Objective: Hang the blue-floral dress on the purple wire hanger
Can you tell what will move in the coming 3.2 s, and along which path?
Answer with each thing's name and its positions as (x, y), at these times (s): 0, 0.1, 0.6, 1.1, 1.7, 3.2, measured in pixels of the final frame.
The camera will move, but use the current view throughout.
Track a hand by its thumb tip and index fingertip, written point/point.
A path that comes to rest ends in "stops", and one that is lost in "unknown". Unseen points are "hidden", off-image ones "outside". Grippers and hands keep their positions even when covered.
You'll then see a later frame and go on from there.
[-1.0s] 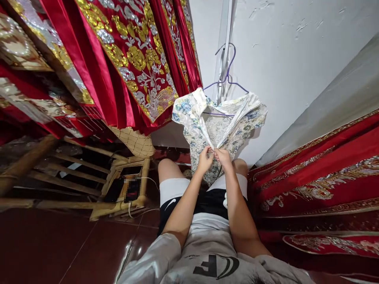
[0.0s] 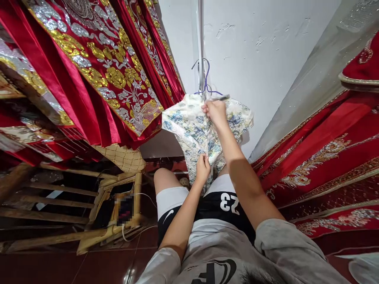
blue-floral white dress: (204, 138) (202, 138) (204, 143) (199, 140) (207, 167) (204, 149)
left hand: (208, 158)/(208, 160) (209, 159)/(209, 161) (209, 100)/(205, 102) (156, 126)/(158, 130) (209, 139)/(211, 140) (171, 129)/(169, 129)
right hand: (205, 95)/(203, 106) (207, 90)/(203, 102) (206, 97)/(205, 108) (204, 143)/(203, 149) (213, 134)/(206, 148) (220, 126)/(226, 130)

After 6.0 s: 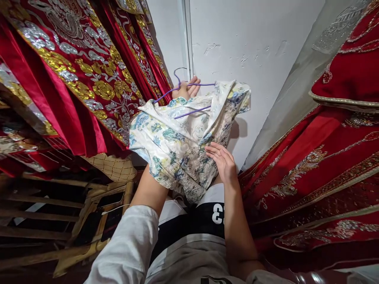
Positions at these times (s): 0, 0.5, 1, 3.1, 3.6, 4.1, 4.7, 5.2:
blue-floral white dress: (187, 146) (185, 153) (186, 153) (190, 150) (199, 177) (201, 180) (184, 161) (188, 159)
purple wire hanger: (181, 92) (185, 98) (191, 107) stops
right hand: (220, 149)/(211, 145) (200, 155)/(204, 156) (197, 157)/(199, 162) (194, 159)/(194, 165) unknown

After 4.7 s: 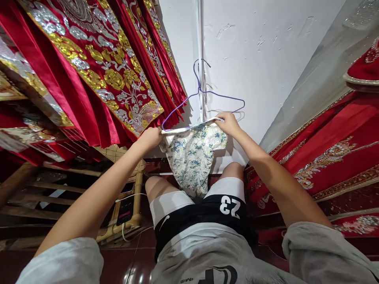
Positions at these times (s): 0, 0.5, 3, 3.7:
blue-floral white dress: (192, 154) (197, 152) (198, 130) (185, 173)
purple wire hanger: (201, 98) (201, 98) (163, 78) (190, 115)
left hand: (164, 137)/(164, 137) (155, 139)/(164, 130) (169, 74)/(168, 77) (205, 89)/(195, 108)
right hand: (214, 122)/(211, 123) (217, 125)/(213, 125) (250, 115)/(239, 105) (230, 151)/(223, 151)

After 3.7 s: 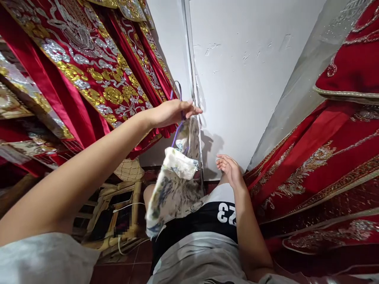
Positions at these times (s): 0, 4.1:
blue-floral white dress: (176, 180) (204, 140)
purple wire hanger: (179, 125) (182, 107)
left hand: (194, 100)/(185, 118) (203, 77)/(194, 89)
right hand: (224, 157)/(217, 157) (204, 154)/(201, 160)

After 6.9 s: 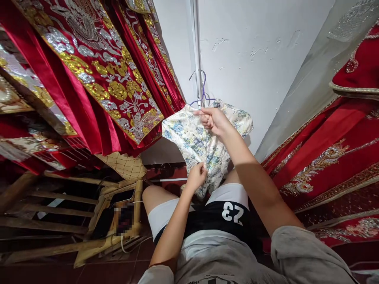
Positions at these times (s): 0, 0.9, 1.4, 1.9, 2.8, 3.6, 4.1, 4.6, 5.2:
blue-floral white dress: (204, 144) (196, 143) (202, 160) (209, 177) (207, 155) (205, 147) (204, 150) (207, 152) (207, 148)
purple wire hanger: (203, 96) (203, 96) (203, 96) (203, 96) (203, 96) (203, 96) (205, 100) (204, 101) (212, 91)
left hand: (206, 171)/(204, 172) (141, 121)/(145, 128) (174, 149)/(176, 154) (214, 163)/(215, 157) unknown
right hand: (199, 107)/(195, 111) (202, 153)/(202, 162) unknown

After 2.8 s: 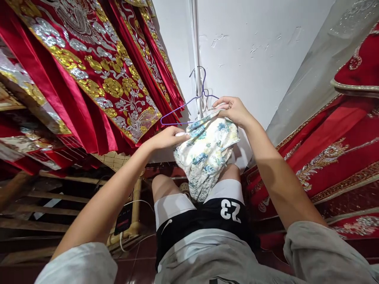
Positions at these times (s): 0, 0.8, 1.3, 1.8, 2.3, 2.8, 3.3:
blue-floral white dress: (205, 154) (204, 146) (203, 149) (206, 151) (206, 147) (216, 150) (211, 174)
purple wire hanger: (200, 99) (200, 99) (204, 98) (203, 99) (211, 88) (219, 92) (193, 115)
right hand: (217, 115)/(212, 108) (224, 127)/(226, 128) (241, 124)/(250, 102) (223, 106)/(224, 113) (219, 97)/(225, 98) (225, 102)/(230, 103) (193, 104)/(189, 105)

